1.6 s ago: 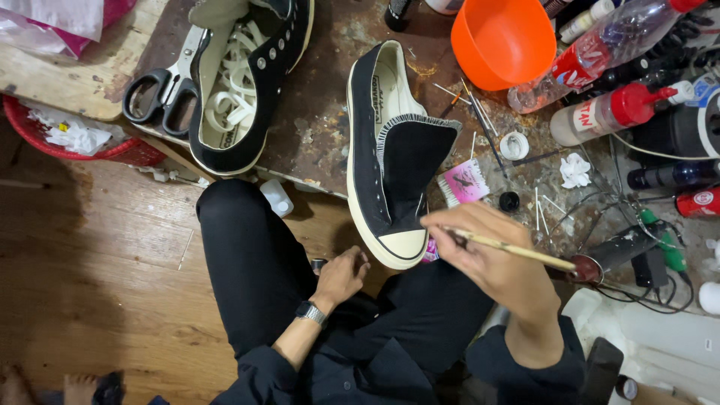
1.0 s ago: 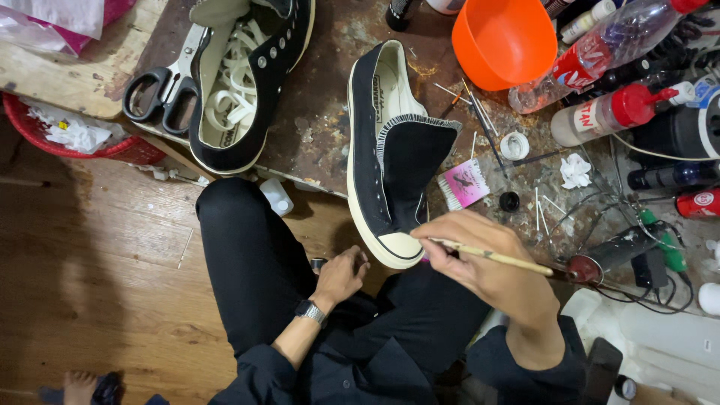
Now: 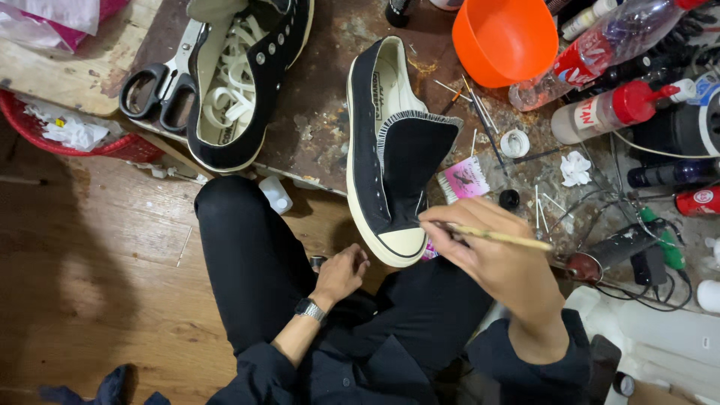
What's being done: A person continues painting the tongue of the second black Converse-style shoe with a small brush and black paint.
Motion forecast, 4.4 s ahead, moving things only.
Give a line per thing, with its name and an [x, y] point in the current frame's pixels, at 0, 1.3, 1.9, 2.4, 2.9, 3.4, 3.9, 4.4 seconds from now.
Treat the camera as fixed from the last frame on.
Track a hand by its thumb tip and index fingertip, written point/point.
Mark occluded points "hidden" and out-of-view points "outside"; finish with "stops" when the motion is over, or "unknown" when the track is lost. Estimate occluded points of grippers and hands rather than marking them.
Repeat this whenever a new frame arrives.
wooden-handled paintbrush: [478, 233] [483, 267] [459, 255] [490, 259] [481, 239] [473, 241] [478, 271] [474, 249]
right hand: [424, 226]/[416, 221] [427, 242]/[420, 227] [419, 231]/[413, 216] [427, 228]/[422, 223] [419, 223]/[413, 225] [422, 221]/[408, 215] [425, 237]/[417, 233] [426, 224]/[418, 222]

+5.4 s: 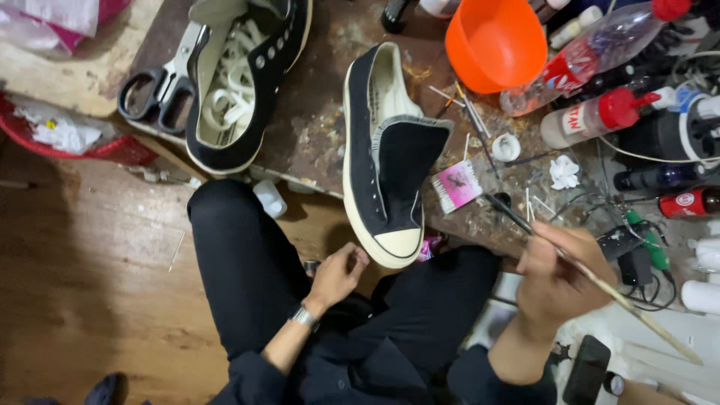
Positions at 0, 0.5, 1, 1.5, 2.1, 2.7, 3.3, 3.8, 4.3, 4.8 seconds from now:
wooden-handled paintbrush: [585, 271] [554, 327] [537, 337] [530, 330] [580, 253] [557, 213] [531, 184] [518, 171] [511, 192] [494, 199]
black canvas sneaker without laces: [387, 158] [398, 160] [416, 156] [416, 156] [416, 156] [413, 148] stops
left hand: [363, 260]/[362, 263] [381, 253]/[388, 253] [449, 283]/[450, 278] [411, 140]/[404, 139] [438, 206]/[411, 199] [417, 203]/[387, 176] stops
right hand: [539, 232]/[534, 229] [549, 302]/[545, 287] [532, 316]/[533, 297] [525, 310]/[528, 292] [534, 226]/[522, 220] [500, 203]/[487, 204] [473, 186]/[462, 189] [465, 179]/[454, 183] [452, 195]/[452, 193] [447, 196]/[446, 197]

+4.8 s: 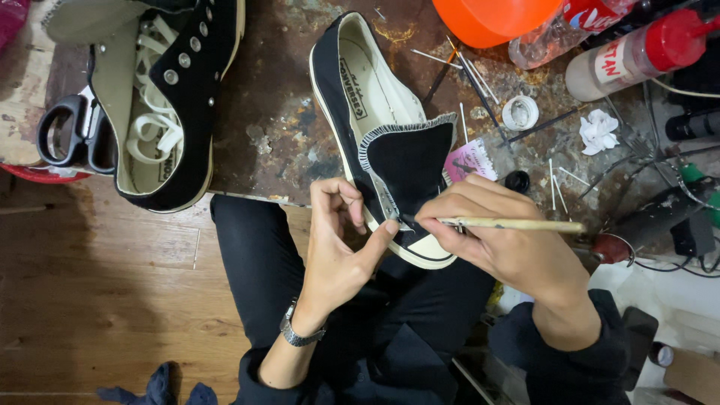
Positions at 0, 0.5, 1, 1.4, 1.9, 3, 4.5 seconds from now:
wooden-handled paintbrush: [489, 223] [466, 211] [455, 210] [503, 195] [508, 187] [509, 237] [500, 237]
right hand: [427, 223]/[427, 222] [417, 223]/[422, 222] [418, 220]/[428, 225] [438, 216]/[451, 228] [444, 212]/[450, 218] [447, 233]/[440, 221] [440, 240]/[434, 230]

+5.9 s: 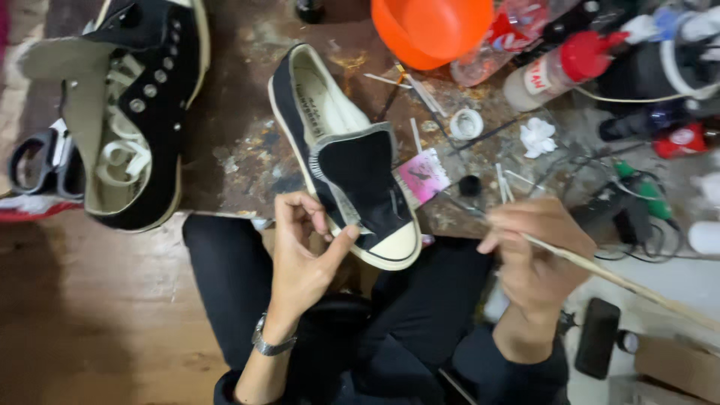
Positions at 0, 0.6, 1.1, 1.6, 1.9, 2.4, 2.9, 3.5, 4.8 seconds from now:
wooden-handled paintbrush: [568, 256] [642, 293] [480, 270] [524, 246] [552, 211] [547, 203] [511, 291] [423, 259] [406, 277]
black canvas sneaker without laces: [344, 160] [339, 170] [334, 169] [328, 174] [335, 170] [336, 168] [331, 170] [326, 171] [325, 171]
left hand: [354, 228]/[318, 211] [348, 231]/[314, 217] [349, 235]/[312, 214] [344, 239]/[306, 187] [349, 237]/[314, 182] [350, 235]/[317, 181] [348, 238]/[317, 181] stops
right hand: [503, 232]/[491, 219] [642, 236]/[639, 210] [437, 240]/[438, 226] [492, 214]/[494, 211] [509, 195]/[507, 193] [503, 194]/[501, 191] [457, 245]/[456, 239] [381, 235]/[375, 230] [365, 248]/[357, 241]

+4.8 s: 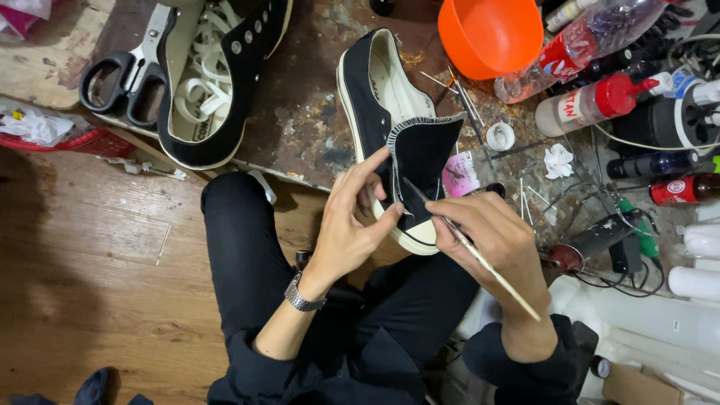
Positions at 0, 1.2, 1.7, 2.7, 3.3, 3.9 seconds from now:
wooden-handled paintbrush: [469, 247] [463, 245] [466, 255] [482, 234] [483, 247] [488, 240]

